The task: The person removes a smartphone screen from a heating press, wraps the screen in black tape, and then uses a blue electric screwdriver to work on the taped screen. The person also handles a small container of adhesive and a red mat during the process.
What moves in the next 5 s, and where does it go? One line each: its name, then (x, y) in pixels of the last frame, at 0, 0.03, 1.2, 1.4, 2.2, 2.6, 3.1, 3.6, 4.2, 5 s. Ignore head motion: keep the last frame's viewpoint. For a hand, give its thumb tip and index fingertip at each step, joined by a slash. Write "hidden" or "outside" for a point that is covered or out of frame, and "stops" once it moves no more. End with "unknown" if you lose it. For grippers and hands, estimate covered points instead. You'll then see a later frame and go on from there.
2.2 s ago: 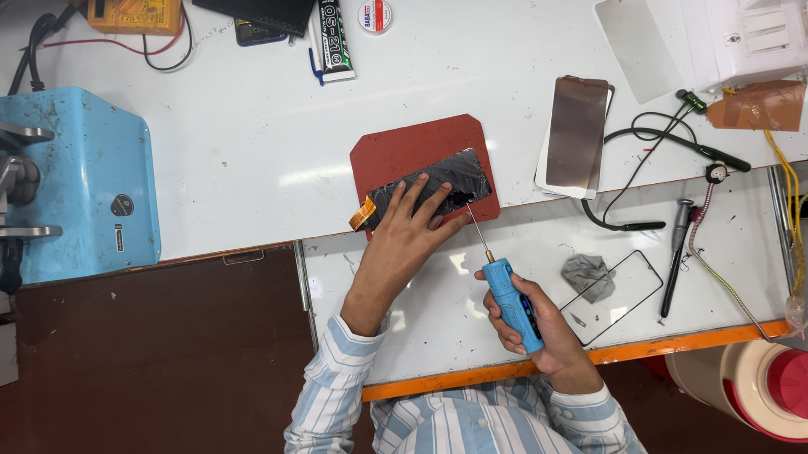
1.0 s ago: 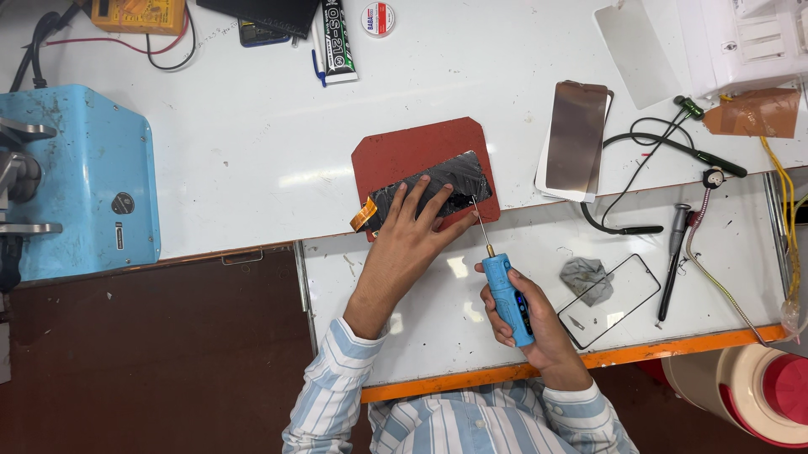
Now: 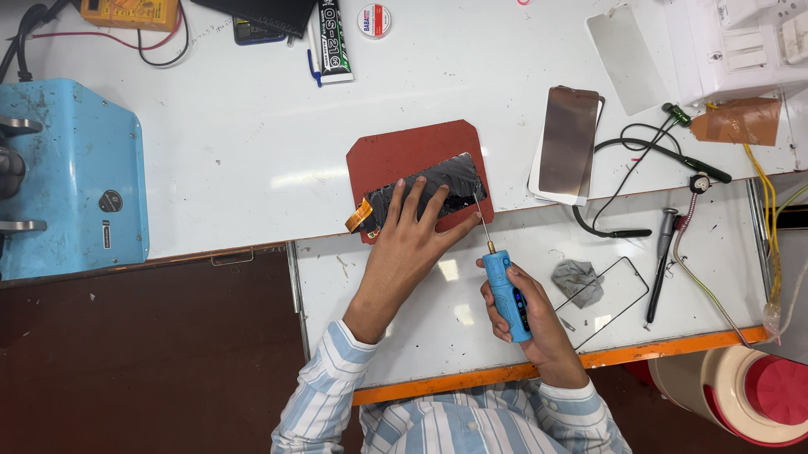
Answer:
blue electric screwdriver: (506, 294) (506, 294) (503, 295) (506, 291) (508, 290) (525, 285) (505, 218) (519, 234) (505, 236) (526, 317)
left hand: (431, 239)/(476, 217) (431, 239)/(476, 217) (431, 236)/(467, 219) (434, 237)/(473, 217) (434, 229)/(467, 198) (443, 223)/(462, 197) (450, 231)/(464, 208) (457, 226)/(460, 207) (456, 265)/(446, 257) outside
right hand: (512, 267)/(479, 265) (513, 267)/(479, 265) (501, 271)/(473, 268) (507, 266)/(480, 261) (508, 267)/(487, 269) (530, 263)/(508, 255) (484, 225)/(503, 189) (498, 231)/(510, 206) (486, 243)/(497, 211) (508, 315)/(515, 289)

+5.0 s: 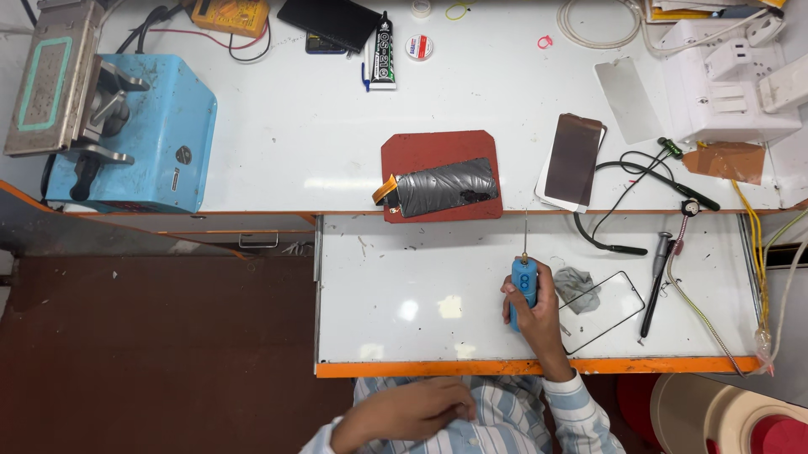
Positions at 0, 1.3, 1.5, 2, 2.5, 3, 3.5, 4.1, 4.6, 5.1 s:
blue electric screwdriver: (523, 288) (502, 249) (502, 258) (517, 276) (520, 265) (534, 255) (539, 242) (539, 244) (537, 247) (536, 252)
left hand: (457, 415)/(463, 416) (463, 264)/(464, 268) (448, 286)/(448, 289) (448, 361)/(440, 368) (468, 224)/(471, 200) (480, 215)/(477, 182) (483, 216)/(483, 182) (488, 218)/(489, 182) (488, 220)/(491, 185) (487, 223)/(494, 186)
right hand: (507, 284)/(515, 264) (489, 257)/(488, 232) (489, 267)/(490, 239) (509, 270)/(502, 253) (521, 246)/(497, 244) (525, 233)/(512, 244) (529, 230)/(518, 233) (527, 229)/(519, 230) (526, 233)/(517, 236) (527, 238)/(518, 240)

